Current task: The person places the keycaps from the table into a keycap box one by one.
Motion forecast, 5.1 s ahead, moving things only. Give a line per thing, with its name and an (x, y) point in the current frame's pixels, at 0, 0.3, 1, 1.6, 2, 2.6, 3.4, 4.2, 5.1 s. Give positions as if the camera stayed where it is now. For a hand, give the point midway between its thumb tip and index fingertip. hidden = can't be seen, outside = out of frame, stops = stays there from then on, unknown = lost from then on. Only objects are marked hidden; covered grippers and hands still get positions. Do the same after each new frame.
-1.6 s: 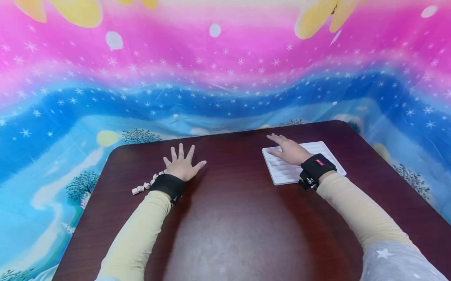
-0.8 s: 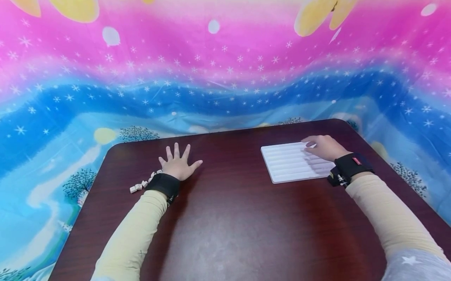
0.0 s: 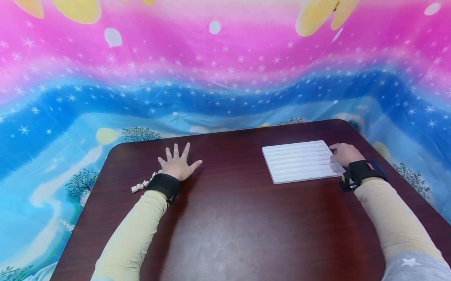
white ridged keycap tray: (304, 162) (303, 162) (296, 162) (284, 164) (278, 165) (270, 166) (260, 167) (243, 169) (242, 175)
right hand: (336, 153) (336, 154) (329, 155) (318, 159) (311, 160) (303, 160) (292, 160) (274, 161) (274, 165)

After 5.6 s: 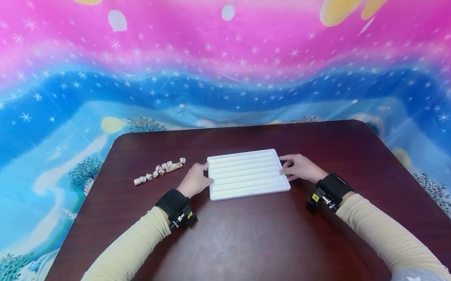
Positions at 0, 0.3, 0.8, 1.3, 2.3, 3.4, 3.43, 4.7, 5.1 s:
small beige keycap: (183, 160) (183, 160) (183, 160) (183, 161) (186, 157) (231, 154) (232, 154) (262, 155) (268, 158)
left hand: (212, 170) (213, 171) (210, 168) (185, 158) (189, 158) (234, 156) (235, 156) (266, 156) (271, 159)

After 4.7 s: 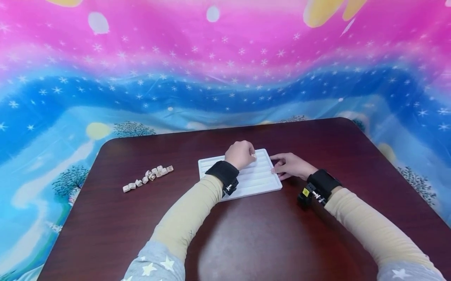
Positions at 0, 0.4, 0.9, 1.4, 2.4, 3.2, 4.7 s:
small beige keycap: (253, 155) (259, 159) hidden hidden (267, 161) stops
left hand: (257, 157) (262, 160) (267, 163) (268, 162) (268, 164) (251, 155) (177, 164)

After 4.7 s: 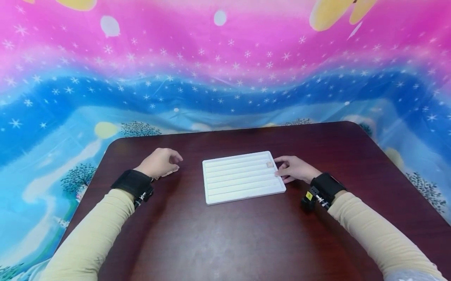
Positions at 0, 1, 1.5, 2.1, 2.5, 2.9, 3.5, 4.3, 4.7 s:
small beige keycap: hidden (170, 170) (168, 167) (171, 164) (175, 165) (182, 164) (198, 164) (217, 162) (229, 160)
left hand: (181, 164) (174, 171) (172, 167) (177, 167) (179, 167) (187, 166) (202, 166) (221, 164) (233, 162)

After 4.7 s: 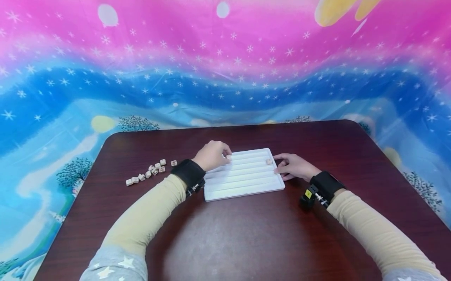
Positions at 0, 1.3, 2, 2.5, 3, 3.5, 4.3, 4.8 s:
small beige keycap: (229, 157) (248, 160) hidden hidden (265, 162) stops
left hand: (233, 159) (250, 160) (262, 164) (264, 163) (266, 164) (267, 164) (263, 156) (240, 151)

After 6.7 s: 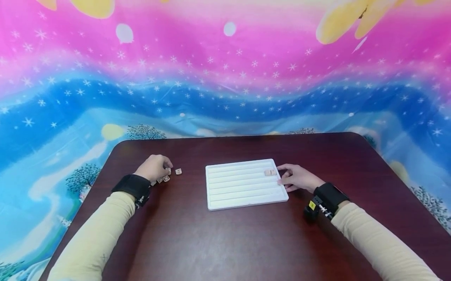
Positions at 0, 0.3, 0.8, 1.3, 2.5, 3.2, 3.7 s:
small beige keycap: (168, 170) (169, 170) (170, 165) (184, 161) (214, 164) (229, 167) (238, 167)
left hand: (172, 170) (173, 170) (174, 164) (188, 161) (218, 165) (233, 169) (242, 169)

